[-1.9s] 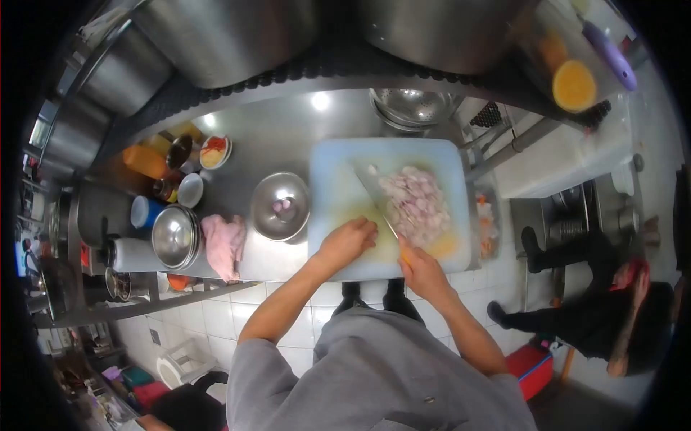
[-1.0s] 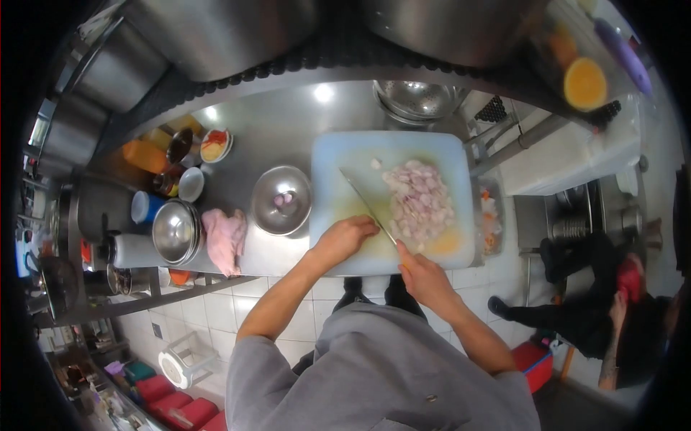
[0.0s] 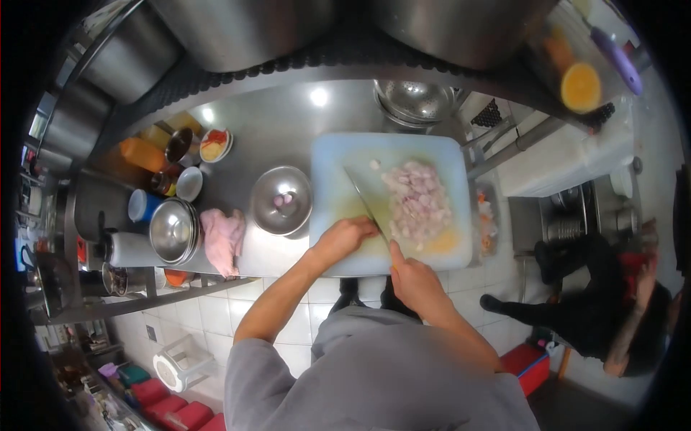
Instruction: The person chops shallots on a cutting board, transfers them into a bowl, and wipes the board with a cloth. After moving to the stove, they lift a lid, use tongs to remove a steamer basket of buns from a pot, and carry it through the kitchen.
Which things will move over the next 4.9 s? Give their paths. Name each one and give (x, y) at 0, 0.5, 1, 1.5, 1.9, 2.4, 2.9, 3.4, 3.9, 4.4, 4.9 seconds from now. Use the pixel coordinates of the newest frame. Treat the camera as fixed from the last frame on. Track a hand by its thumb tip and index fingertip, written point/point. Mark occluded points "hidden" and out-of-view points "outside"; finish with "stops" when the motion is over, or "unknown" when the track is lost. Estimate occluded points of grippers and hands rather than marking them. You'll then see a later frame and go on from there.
chef's knife with orange handle: (376, 221) (372, 217) (375, 219) (389, 227) (386, 231) (376, 227) (369, 219) (376, 230) (374, 229) (372, 226) (365, 216)
right hand: (390, 263)/(393, 233) (387, 263)/(388, 235) (388, 258)/(394, 230) (402, 266)/(405, 238) (400, 273)/(403, 244) (398, 272)/(395, 240) (391, 261)/(390, 236) (395, 270)/(395, 241) (395, 270)/(393, 241) (395, 265)/(394, 238) (386, 259)/(386, 233)

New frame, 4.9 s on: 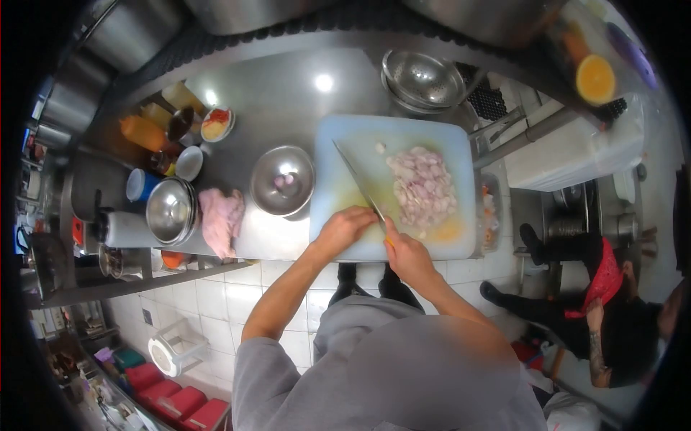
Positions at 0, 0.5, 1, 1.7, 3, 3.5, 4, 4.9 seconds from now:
chef's knife with orange handle: (368, 199) (364, 220) (402, 205) (367, 196) (363, 204) (362, 201) (362, 201) (379, 200)
peeled shallot: (280, 182) (318, 192) (364, 204) (370, 211) (366, 214) (367, 215) (366, 215) hidden
left hand: (368, 222)/(375, 215) (291, 175)/(291, 169) (372, 207)/(371, 197) (368, 216)/(370, 213) (355, 221)/(366, 217) (354, 220)/(366, 215) (355, 221)/(365, 214) (324, 190)/(327, 180)
right hand: (388, 244)/(389, 217) (387, 255)/(388, 228) (417, 241)/(418, 215) (387, 245)/(387, 212) (376, 246)/(380, 218) (373, 243)/(377, 213) (373, 245)/(378, 216) (388, 235)/(395, 206)

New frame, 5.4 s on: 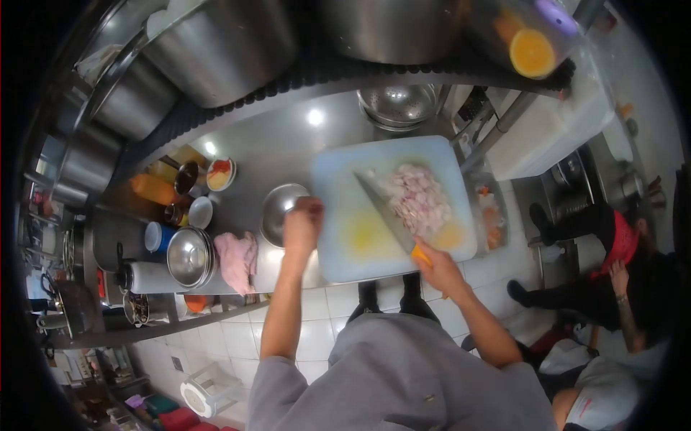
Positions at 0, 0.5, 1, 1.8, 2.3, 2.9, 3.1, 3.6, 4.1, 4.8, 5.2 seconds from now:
chef's knife with orange handle: (397, 227) (381, 227) (371, 222) (364, 218) (366, 222) (363, 217) (365, 221) (364, 221) (374, 225) (400, 212) (479, 246)
peeled shallot: (325, 221) (369, 231) (370, 231) (370, 229) (370, 230) (370, 230) (370, 229) (369, 230) hidden hidden hidden
left hand: (319, 207)/(319, 201) (372, 235)/(374, 230) (370, 233)/(373, 229) (365, 236)/(370, 232) (363, 237)/(369, 232) (358, 238)/(368, 231) (359, 238)/(367, 232) (362, 239)/(366, 234) (346, 240)/(346, 234) (406, 255)/(435, 226) (403, 238)/(425, 205)
right hand: (416, 261)/(415, 237) (403, 263)/(400, 236) (390, 262)/(390, 235) (385, 261)/(384, 234) (384, 264)/(384, 237) (380, 257)/(382, 230) (381, 264)/(382, 237) (380, 264)/(381, 238) (394, 258)/(396, 230) (432, 254)/(446, 209) (502, 276)/(513, 236)

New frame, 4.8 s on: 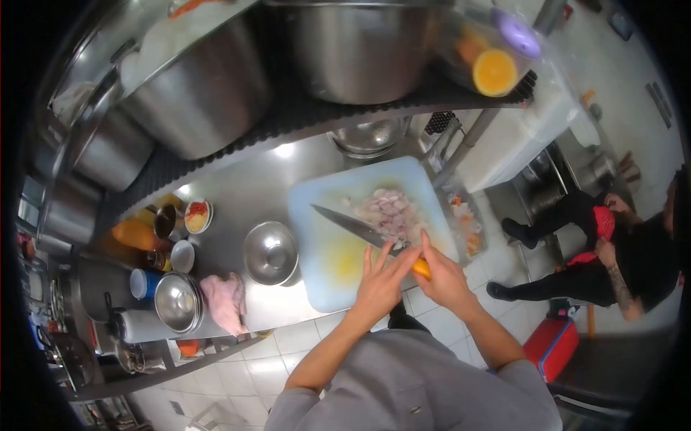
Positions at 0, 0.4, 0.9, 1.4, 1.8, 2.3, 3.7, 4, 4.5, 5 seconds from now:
chef's knife with orange handle: (380, 238) (460, 258) (457, 220) (434, 233) (440, 231) (419, 199) (415, 204) stops
small steel bowl: (270, 253) (270, 253) (270, 253) (270, 253) (270, 253) (270, 253) (305, 236) (338, 227) (318, 257) (324, 257)
pile of chopped shallots: (391, 213) (391, 213) (391, 213) (391, 233) (389, 231) (397, 228) (384, 232) (339, 230) (320, 258) (326, 258)
left hand: (391, 278)/(415, 247) (386, 262)/(403, 227) (384, 268)/(391, 244) (351, 258)/(352, 245) (357, 201)/(359, 192) (363, 243)/(361, 229) (287, 254)/(280, 254) (319, 244)/(313, 245) (300, 278)/(296, 280) (305, 279)/(300, 280)
right hand: (417, 273)/(424, 229) (487, 282)/(492, 244) (475, 245)/(474, 225) (458, 252)/(451, 236) (465, 247)/(458, 230) (440, 224)/(436, 207) (373, 213)/(367, 198) (333, 227)/(323, 209) (398, 264)/(401, 227) (380, 248)/(377, 228)

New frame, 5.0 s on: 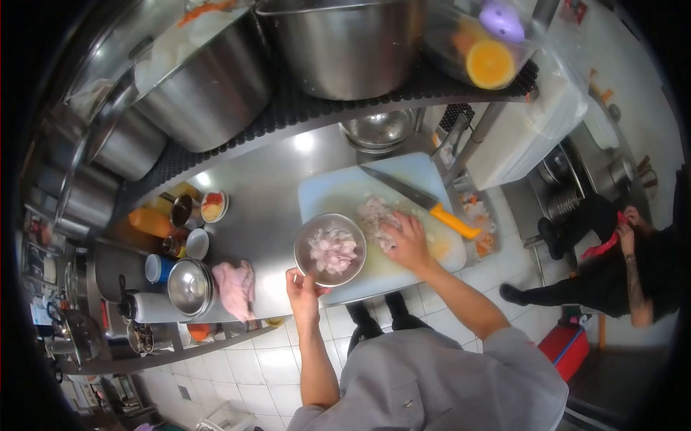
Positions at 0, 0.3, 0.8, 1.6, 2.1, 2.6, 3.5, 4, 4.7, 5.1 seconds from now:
small steel bowl: (330, 249) (332, 248) (360, 235) (321, 240) (323, 239) (340, 243) (362, 240) (353, 240) (319, 225) (319, 225)
pile of chopped shallots: (333, 250) (334, 249) (356, 238) (322, 244) (323, 242) (341, 245) (357, 245) (350, 245) (320, 226) (320, 226)
left hand: (310, 269)/(305, 270) (312, 267)/(307, 268) (339, 251)/(335, 252) (303, 258)/(299, 258) (304, 258)/(300, 260) (319, 260)/(313, 261) (342, 256)/(338, 253) (332, 255)/(326, 253) (304, 262)/(307, 259) (440, 264)/(442, 240)
right hand: (387, 243)/(383, 222) (396, 225)/(387, 209) (360, 235)/(349, 215) (368, 199)/(368, 192) (371, 239)/(368, 227) (392, 212)/(390, 199) (363, 225)/(355, 213) (368, 227)/(360, 215) (473, 182)/(455, 175) (463, 191)/(433, 185)

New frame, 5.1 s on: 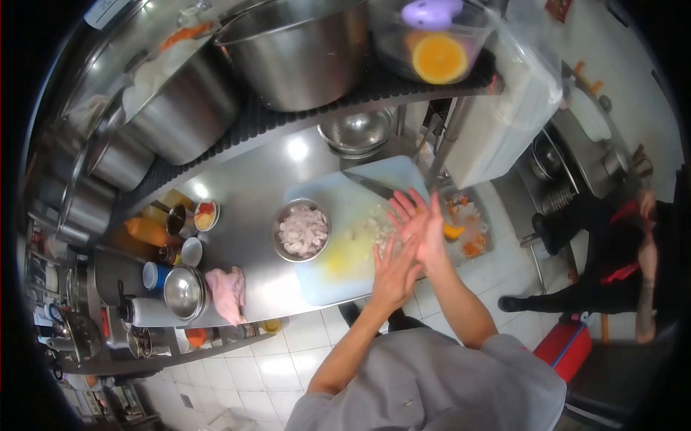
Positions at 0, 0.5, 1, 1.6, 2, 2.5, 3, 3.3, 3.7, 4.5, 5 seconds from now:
chef's knife with orange handle: (389, 194) (406, 199) (420, 215) (440, 257) (425, 261) (385, 248) (435, 238) (429, 228) (438, 248) (393, 268) (361, 249)
left hand: (418, 264)/(418, 239) (364, 231)/(356, 216) (355, 244)/(346, 231) (394, 240)/(378, 215) (402, 237)/(388, 213) (362, 212)/(368, 206) (282, 200)/(294, 192) (295, 198)/(297, 195) (363, 247)/(359, 231) (392, 225)/(378, 216) (365, 248)/(314, 209)
right hand: (438, 190)/(410, 186) (429, 219)/(419, 200) (452, 222)/(437, 214) (453, 298)/(452, 278) (427, 293)/(430, 274) (392, 287)/(396, 261) (442, 275)/(445, 252) (448, 251)/(443, 233) (469, 269)/(461, 251) (399, 300)/(395, 287) (389, 280)/(374, 271)

